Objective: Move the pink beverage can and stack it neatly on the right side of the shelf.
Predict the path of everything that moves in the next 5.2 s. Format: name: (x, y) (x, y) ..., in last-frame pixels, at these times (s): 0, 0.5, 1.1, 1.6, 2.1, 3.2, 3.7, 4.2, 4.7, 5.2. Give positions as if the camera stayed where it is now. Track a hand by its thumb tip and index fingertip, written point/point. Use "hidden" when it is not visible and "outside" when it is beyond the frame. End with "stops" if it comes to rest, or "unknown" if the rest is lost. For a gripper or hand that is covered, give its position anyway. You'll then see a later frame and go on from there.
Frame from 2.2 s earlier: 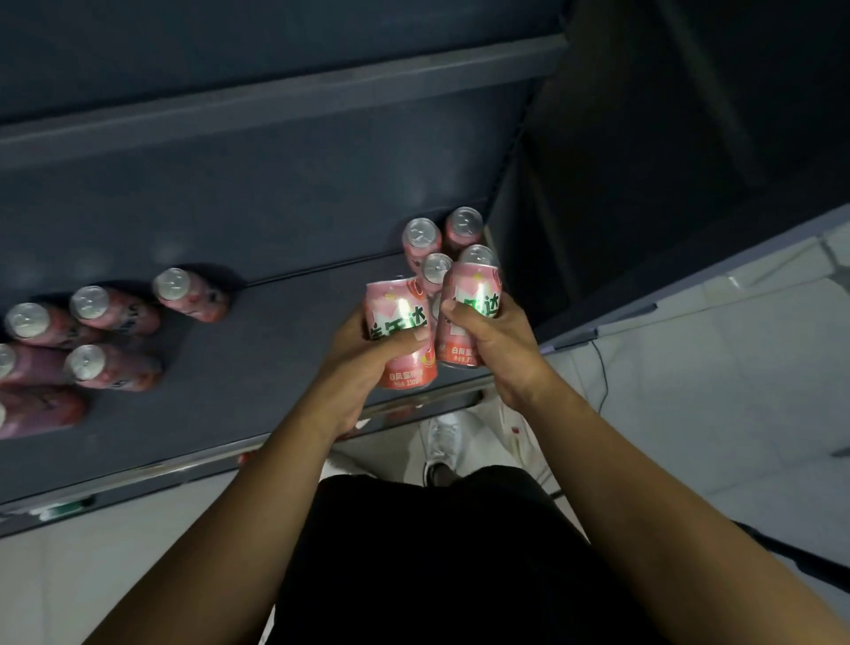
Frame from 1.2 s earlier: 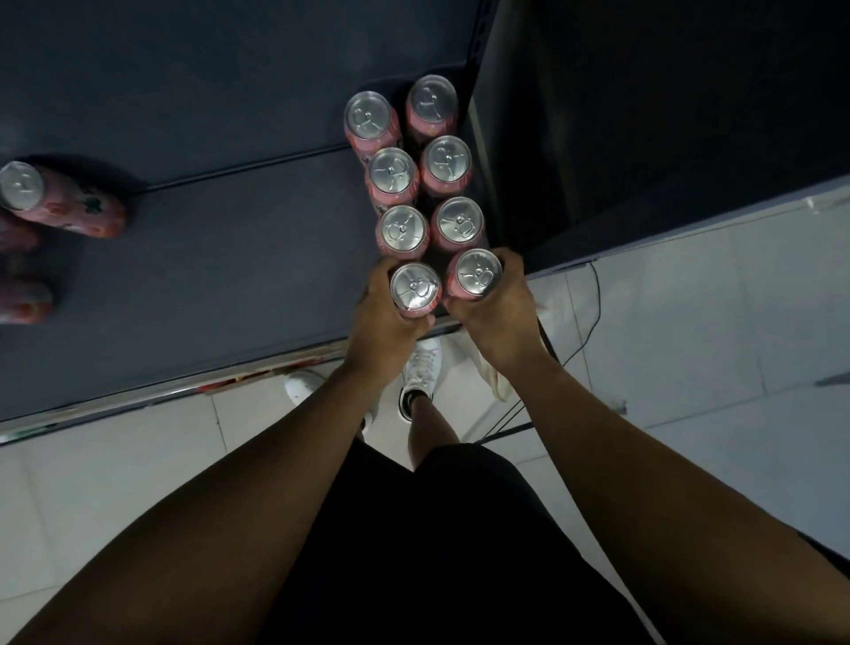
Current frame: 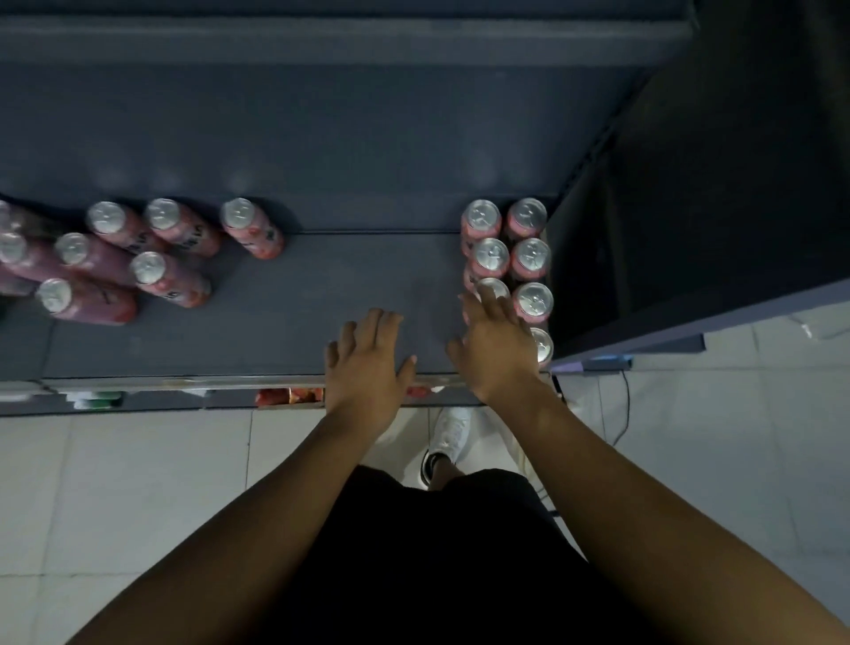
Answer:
pink beverage can: (86, 301) (86, 301) (86, 301) (86, 301) (85, 304) outside outside (77, 205) (326, 211) (381, 206)
pink beverage can: (170, 279) (170, 279) (170, 279) (170, 279) (174, 279) (56, 251) (61, 237) (200, 226) (397, 205) (437, 212)
left hand: (411, 359)/(394, 318) (194, 399)/(165, 353) (52, 392)/(12, 361) (55, 333)/(4, 309) (100, 322)/(71, 300) outside outside/(1, 202) (67, 205)/(117, 202) (344, 211)/(333, 192) (397, 232)/(378, 190)
right hand: (454, 336)/(465, 290) (228, 384)/(240, 328) (105, 366)/(116, 314) (133, 306)/(154, 268) (141, 294)/(172, 259) (29, 211)/(31, 228) (11, 221)/(40, 227) (167, 210)/(191, 210) (370, 186)/(387, 188) (412, 219)/(437, 205)

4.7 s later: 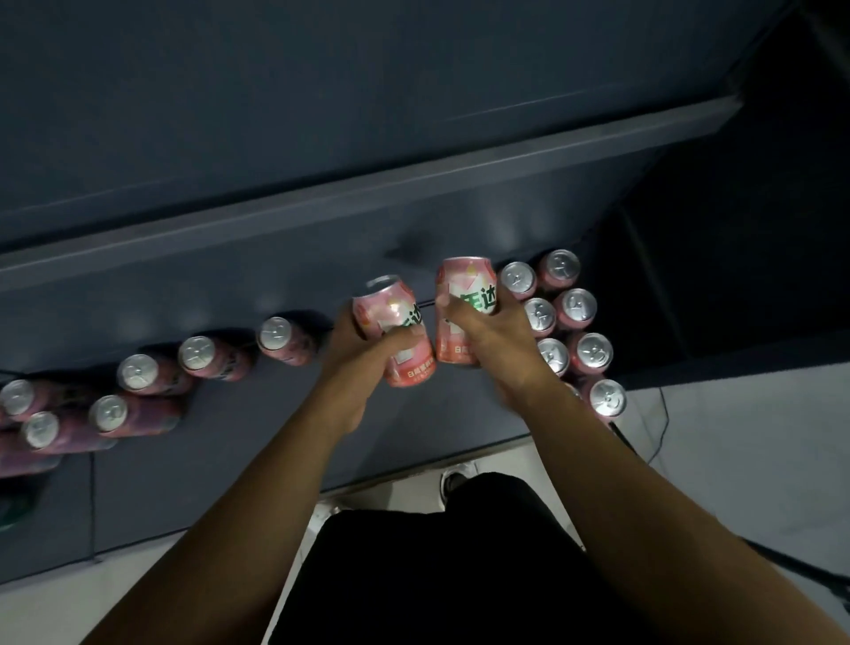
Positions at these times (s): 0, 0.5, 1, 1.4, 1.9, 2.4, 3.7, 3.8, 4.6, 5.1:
pink beverage can: (394, 331) (427, 297) (426, 296) (423, 302) stops
pink beverage can: (466, 310) (482, 293) (468, 290) (461, 296) stops
pink beverage can: (214, 358) (214, 358) (214, 358) (214, 358) (214, 358) (214, 358) (214, 358) (214, 358) (199, 376) (189, 358)
pink beverage can: (286, 340) (286, 340) (286, 340) (286, 340) (286, 340) (286, 340) (286, 340) (286, 340) (321, 352) (334, 335)
left hand: (422, 333)/(391, 306) (448, 319)/(420, 283) (449, 319)/(417, 291) (445, 322)/(417, 292) (437, 326)/(407, 297) (426, 332)/(399, 298) (223, 398)/(184, 368) (223, 389)/(177, 362) (211, 369)/(195, 357) (159, 337)/(199, 330)
right hand: (439, 299)/(451, 294) (464, 306)/(480, 283) (452, 307)/(477, 272) (454, 308)/(475, 272) (452, 310)/(468, 273) (447, 319)/(464, 271) (265, 370)/(281, 323) (267, 363)/(287, 317) (252, 351)/(267, 339) (279, 296)/(271, 315)

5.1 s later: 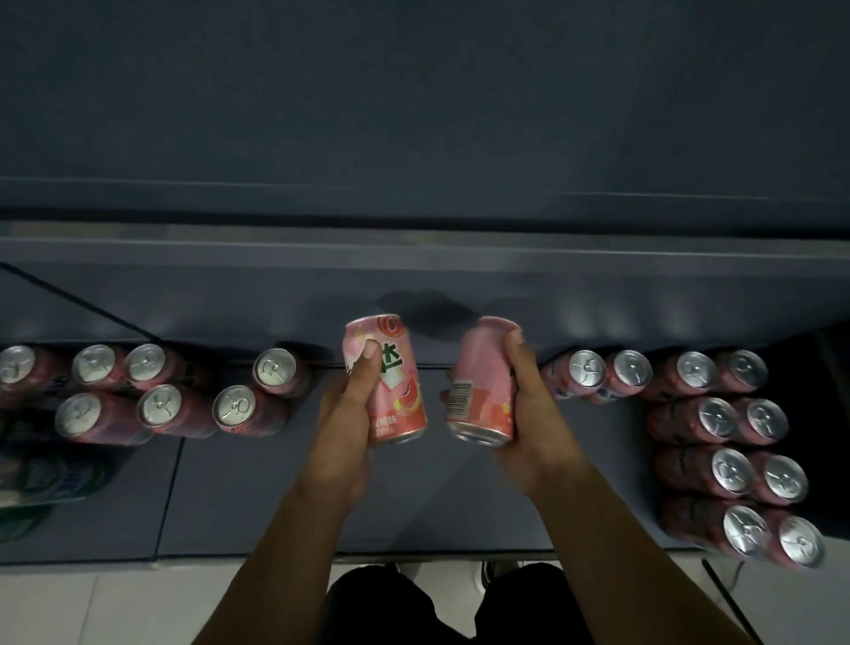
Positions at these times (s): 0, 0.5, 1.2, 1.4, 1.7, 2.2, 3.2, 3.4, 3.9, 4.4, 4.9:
pink beverage can: (385, 378) (496, 386) (581, 415) (577, 423) (587, 415) stops
pink beverage can: (483, 380) (595, 399) (667, 425) (669, 425) (656, 429) (634, 414) stops
left hand: (380, 350)/(394, 348) (524, 377)/(512, 367) (623, 427)/(583, 391) (609, 445)/(577, 398) (625, 450)/(588, 409) (618, 440)/(568, 401) (573, 455)/(546, 401) (512, 466)/(480, 412) outside/(162, 585) (140, 591)/(88, 547) (150, 488)/(109, 452)
right hand: (506, 336)/(463, 349) (637, 355)/(561, 364) (678, 398)/(638, 400) (659, 414)/(648, 407) (637, 434)/(643, 413) (607, 442)/(628, 392) (612, 435)/(626, 376) (559, 455)/(564, 388) (240, 613)/(263, 514) (192, 549)/(213, 470) (223, 464)/(256, 403)

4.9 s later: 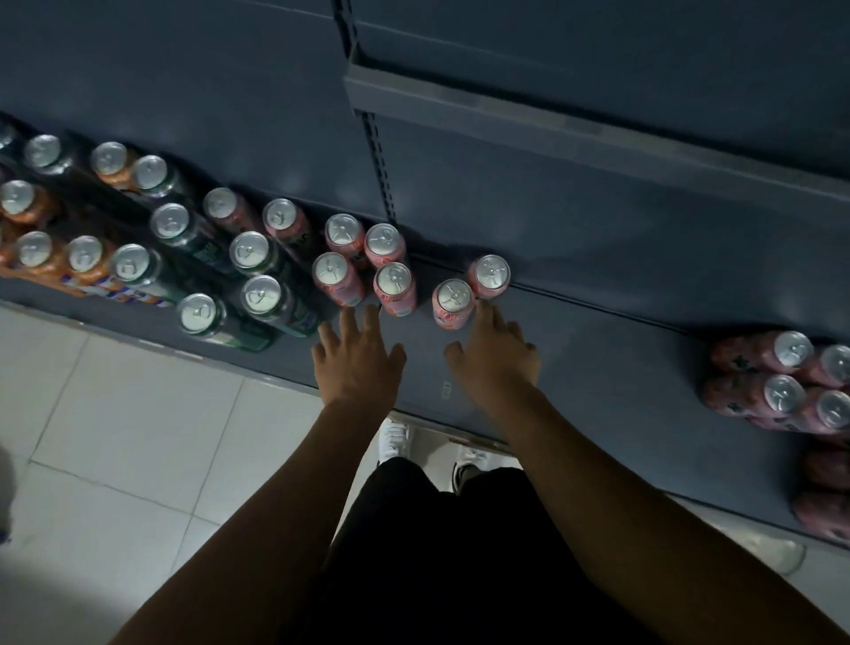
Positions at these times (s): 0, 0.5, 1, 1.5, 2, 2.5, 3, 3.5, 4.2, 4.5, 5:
pink beverage can: (394, 289) (395, 287) (389, 290) (361, 285) (390, 276) (537, 351) (791, 562) (846, 533) (799, 454) (785, 437) (755, 440)
pink beverage can: (453, 303) (453, 303) (452, 313) (464, 311) (508, 316) (645, 394) outside outside outside outside (810, 456)
left hand: (401, 344)/(369, 307) (408, 314)/(369, 282) (409, 313)/(387, 284) (358, 262)/(367, 258) (389, 243)/(409, 251) (538, 292)/(567, 328) outside outside outside/(813, 426) (823, 481)/(802, 427) (794, 473)/(753, 422)
right hand: (458, 342)/(484, 300) (432, 312)/(479, 293) (423, 311)/(456, 307) (466, 280)/(469, 288) (526, 275)/(496, 289) (696, 367)/(641, 367) outside outside outside (839, 477)/outside (795, 467)/(828, 439)

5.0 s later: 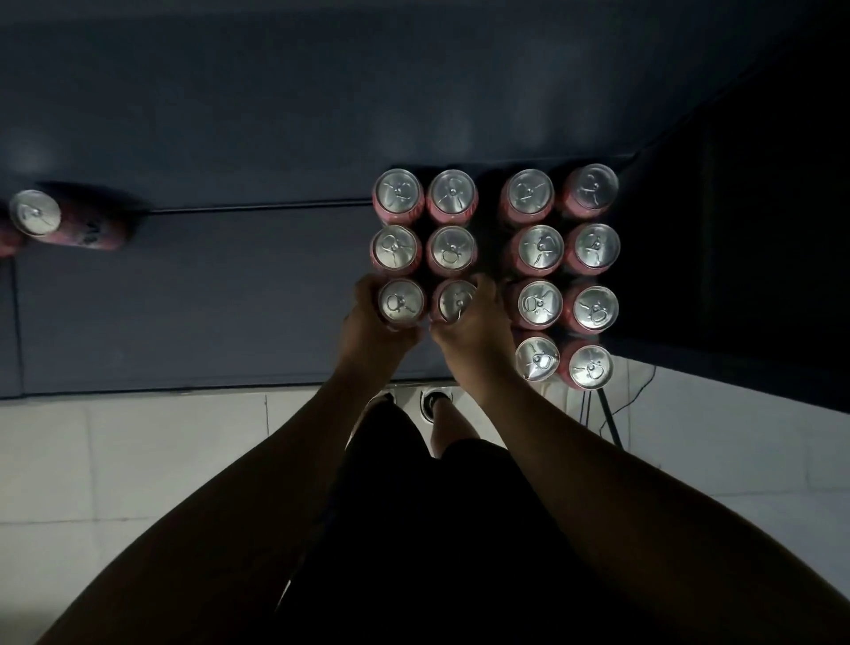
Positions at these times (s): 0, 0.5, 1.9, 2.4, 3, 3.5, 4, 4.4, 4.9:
pink beverage can: (68, 219) (68, 219) (68, 219) (68, 219) (68, 219) (68, 219) (69, 216) (21, 258) outside
left hand: (429, 327)/(389, 286) (416, 339)/(382, 296) outside outside outside outside outside outside outside
right hand: (433, 320)/(473, 277) (424, 324)/(464, 275) outside outside outside outside/(33, 230) (44, 239)/(97, 207) (3, 261)/(15, 250) outside

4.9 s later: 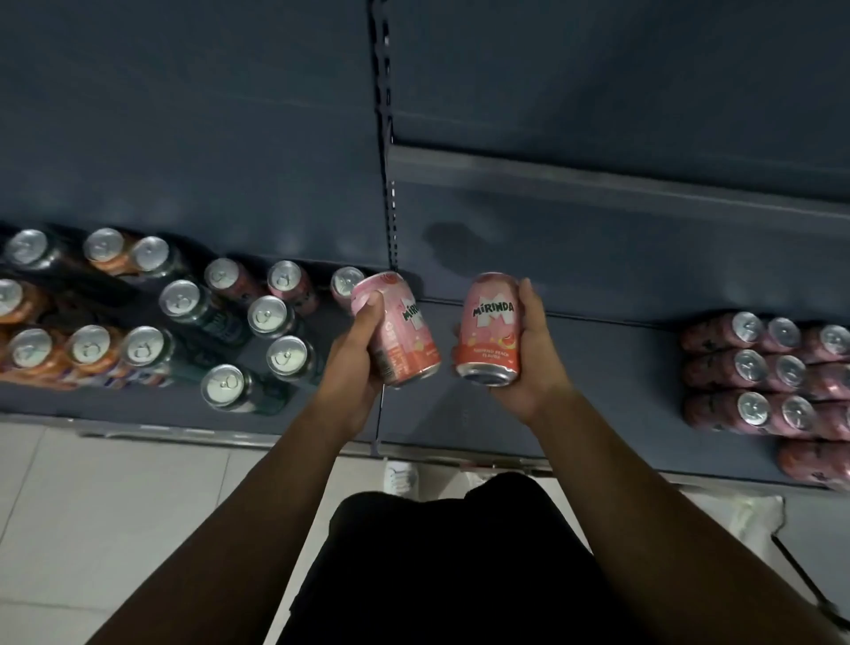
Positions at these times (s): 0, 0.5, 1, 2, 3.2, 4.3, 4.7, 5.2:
pink beverage can: (396, 328) (442, 295) (690, 392) outside (779, 447) (785, 454) (825, 471) (825, 471)
pink beverage can: (489, 328) (564, 318) (762, 406) outside (820, 455) (833, 459) outside outside
left hand: (381, 300)/(402, 303) (440, 261)/(456, 266) (699, 333)/(681, 340) outside (775, 474)/(755, 426) (784, 477)/(750, 436) (774, 448)/(751, 410) (713, 475)/(671, 434)
right hand: (518, 284)/(469, 306) (616, 266)/(535, 279) (816, 368)/(710, 356) outside (791, 473)/(801, 437) (792, 470)/(802, 430) (815, 437)/(805, 388) (745, 450)/(727, 393)

